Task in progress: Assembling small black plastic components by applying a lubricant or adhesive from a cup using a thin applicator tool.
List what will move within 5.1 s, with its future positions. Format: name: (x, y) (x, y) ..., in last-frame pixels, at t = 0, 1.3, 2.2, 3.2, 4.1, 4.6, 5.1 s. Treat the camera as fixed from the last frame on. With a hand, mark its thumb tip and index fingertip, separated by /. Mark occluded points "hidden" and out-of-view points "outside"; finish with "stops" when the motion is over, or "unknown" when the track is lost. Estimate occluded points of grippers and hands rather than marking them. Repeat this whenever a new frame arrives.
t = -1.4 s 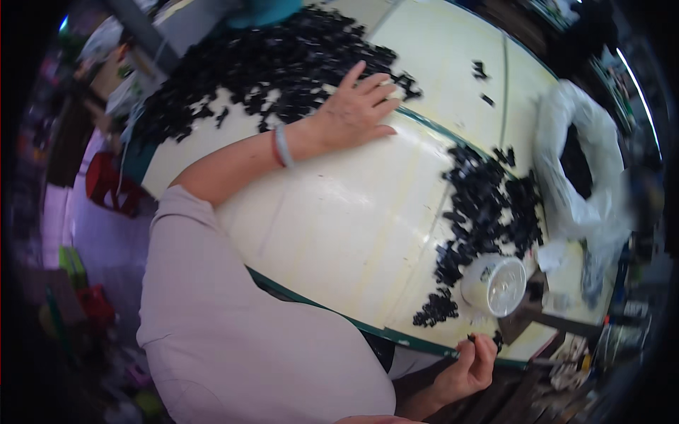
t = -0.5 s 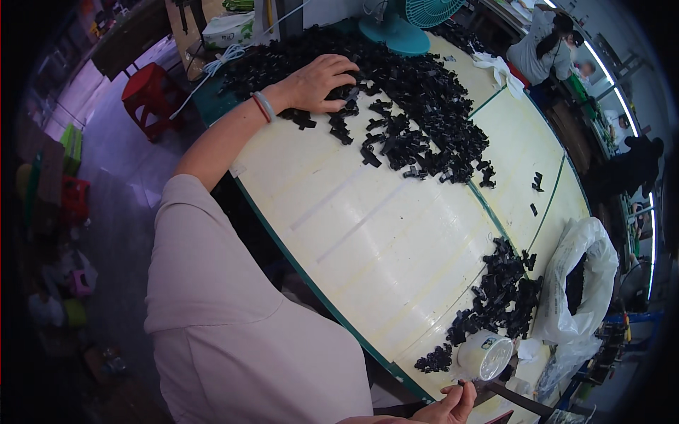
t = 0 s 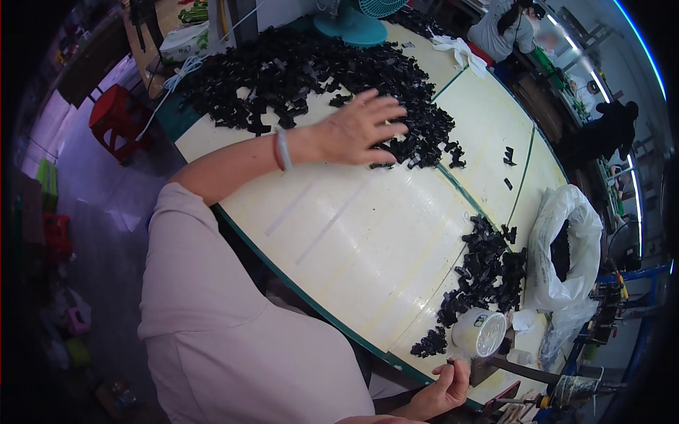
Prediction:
black plastic clip: hidden hidden hidden (413, 237) (417, 296) (431, 322) (447, 318)
tiny black plastic peg: (451, 363) (433, 360) (451, 368) (475, 369) (489, 334) (487, 335) (485, 351)
left hand: (388, 157)/(403, 129) (458, 189)/(468, 178) (512, 217)/(512, 209) (478, 222)/(484, 211) (401, 291)/(405, 284) (428, 322)/(430, 324) (443, 322)/(437, 325)
right hand: (450, 367)/(448, 365) (431, 366)/(438, 359) (447, 372)/(456, 366) (469, 374)/(481, 371) (487, 343)/(495, 338) (486, 343)/(493, 338) (479, 356)/(492, 350)

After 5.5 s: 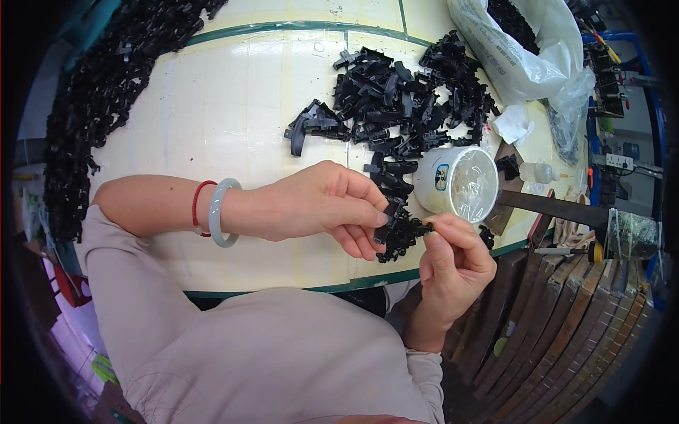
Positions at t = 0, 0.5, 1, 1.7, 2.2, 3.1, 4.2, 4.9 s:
black plastic clip: (386, 220) (386, 219) (388, 219) (325, 150) (204, 84) stops
black plastic clip: hidden hidden hidden hidden hidden (331, 164) (378, 202) (382, 211)
tiny black plastic peg: (429, 226) (410, 226) (405, 219) hidden hidden hidden hidden hidden
tiny black plastic peg: hidden hidden hidden hidden hidden (430, 244) (473, 185) (477, 181)
left hand: (384, 221)/(384, 228) (382, 221)/(381, 220) (378, 225)/(380, 222) (313, 148)/(320, 145) (226, 84)/(219, 60) (311, 164)/(314, 130) (367, 213)/(383, 192) (374, 211)/(385, 205)
right hand: (426, 237)/(435, 228) (413, 236)/(416, 227) (407, 232)/(414, 219) (434, 231)/(448, 216) (401, 231)/(396, 216) (430, 252)/(436, 236) (477, 194)/(482, 185) (479, 193)/(485, 183)

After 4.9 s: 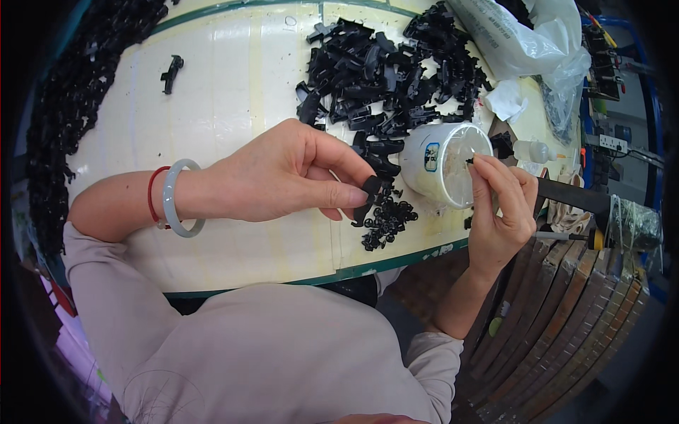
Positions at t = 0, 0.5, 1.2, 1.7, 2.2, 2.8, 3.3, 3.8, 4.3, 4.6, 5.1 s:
black plastic clip: (366, 198) (367, 197) (379, 215) (380, 211) (312, 156) (194, 87) stops
black plastic clip: hidden hidden hidden hidden (332, 154) (332, 154) (359, 160) (367, 184) (350, 187) stops
tiny black plastic peg: (470, 161) (473, 165) (403, 204) (398, 200) hidden hidden hidden hidden hidden hidden hidden
tiny black plastic peg: hidden hidden hidden hidden hidden hidden (418, 222) (420, 230) (469, 221) (488, 186) (462, 162)
left hand: (357, 198)/(370, 191) (361, 204)/(370, 193) (367, 218)/(380, 208) (368, 216)/(381, 205) (302, 158)/(312, 143) (306, 150)/(327, 121) (326, 168)/(336, 160) (343, 206)/(356, 183) (342, 194)/(367, 157) (338, 198)/(361, 177) (343, 193)/(363, 170)
right hand: (472, 174)/(479, 163) (475, 177)/(484, 165) (399, 212)/(412, 203) (392, 212)/(408, 202) (436, 215)/(470, 199) (365, 203)/(359, 191) (423, 227)/(415, 208) (424, 239)/(418, 219) (460, 225)/(477, 212) (489, 194)/(500, 181) (473, 181)/(473, 161)

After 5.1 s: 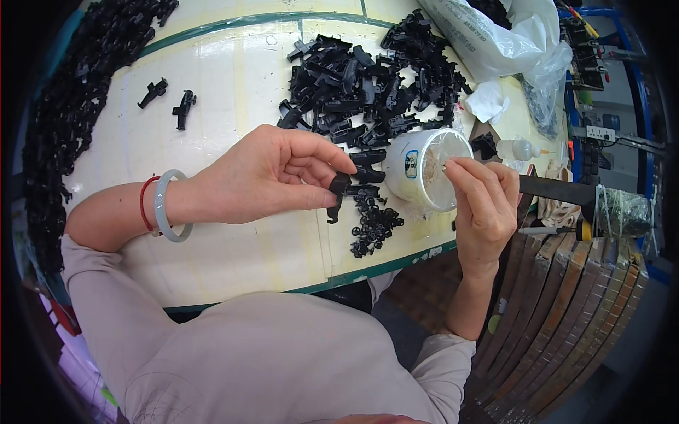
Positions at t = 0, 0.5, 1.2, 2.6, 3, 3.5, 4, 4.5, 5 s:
black plastic clip: (336, 195) (343, 201) (365, 219) (356, 208) (207, 131) (197, 130) stops
black plastic clip: hidden hidden hidden hidden (300, 159) (303, 164) (311, 181) (318, 184) (312, 184)
black plastic clip: hidden hidden hidden hidden (353, 191) (333, 201) (329, 194) stops
tiny black plastic peg: (445, 166) (452, 176) (404, 217) (370, 211) hidden hidden hidden hidden hidden
tiny black plastic peg: hidden hidden hidden hidden hidden hidden hidden (405, 241) (452, 174)
left hand: (329, 204)/(347, 180) (336, 204)/(345, 192) (352, 226)/(363, 212) (338, 215)/(355, 200) (200, 139)/(206, 118) (292, 183)/(312, 148) (297, 196)/(320, 173) (307, 211)/(327, 178) (312, 207)/(331, 172)
right hand: (457, 184)/(455, 165) (457, 187)/(461, 172) (405, 226)/(410, 212) (369, 215)/(382, 197) (366, 210)/(369, 193) (355, 217)/(357, 204) (357, 213)/(356, 201) (407, 246)/(405, 230) (458, 186)/(466, 173)

